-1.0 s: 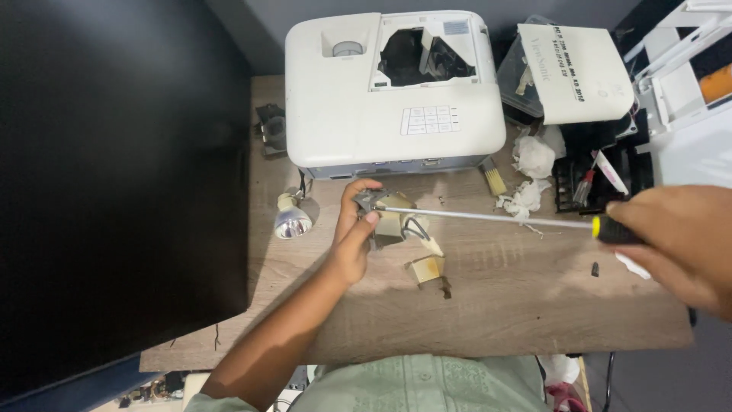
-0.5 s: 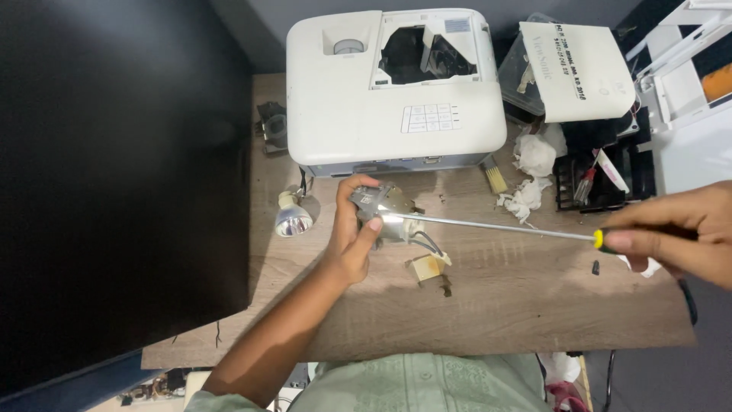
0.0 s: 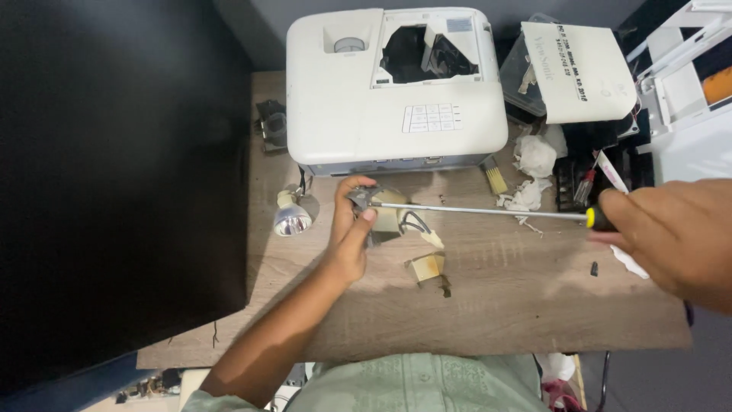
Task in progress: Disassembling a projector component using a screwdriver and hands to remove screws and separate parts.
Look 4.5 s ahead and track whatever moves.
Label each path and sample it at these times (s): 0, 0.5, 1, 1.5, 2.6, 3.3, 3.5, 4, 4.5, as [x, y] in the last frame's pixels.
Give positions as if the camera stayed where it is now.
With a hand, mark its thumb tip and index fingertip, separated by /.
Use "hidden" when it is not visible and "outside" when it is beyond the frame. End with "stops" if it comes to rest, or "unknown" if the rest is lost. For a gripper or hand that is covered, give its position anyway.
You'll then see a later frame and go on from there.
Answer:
long screwdriver with black and yellow handle: [523, 213] [518, 211] [533, 227] [522, 216] [529, 221] [530, 218] [535, 228] [530, 231] [533, 215]
left hand: [373, 213]/[372, 186] [371, 212]/[372, 184] [381, 220]/[378, 186] [370, 213]/[368, 182] [376, 216]/[368, 179] [381, 215]/[377, 184] [385, 216]/[379, 184] [386, 220]/[380, 184] [359, 215]/[372, 181]
right hand: [594, 239]/[606, 199] [592, 246]/[609, 206] [608, 235]/[610, 237] [580, 238]/[620, 202] [603, 245]/[607, 221] [606, 239]/[600, 216] [607, 242]/[596, 232] [597, 238]/[584, 250] [595, 244]/[600, 218]

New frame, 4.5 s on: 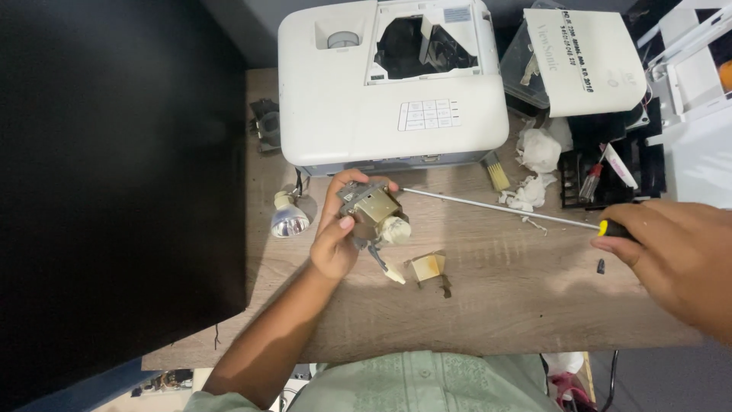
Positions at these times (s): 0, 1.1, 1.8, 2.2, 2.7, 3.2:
long screwdriver with black and yellow handle: [535, 215] [530, 216] [523, 226] [527, 232] [526, 240] [524, 217]
left hand: [352, 219]/[366, 183] [342, 213]/[361, 181] [349, 221]/[358, 184] [349, 227]/[356, 191] [356, 233]/[357, 197] [355, 222]/[354, 191]
right hand: [600, 246]/[605, 218] [594, 249]/[604, 221] [575, 258]/[601, 224] [585, 302]/[612, 245] [588, 273]/[596, 250] [579, 257]/[608, 218]

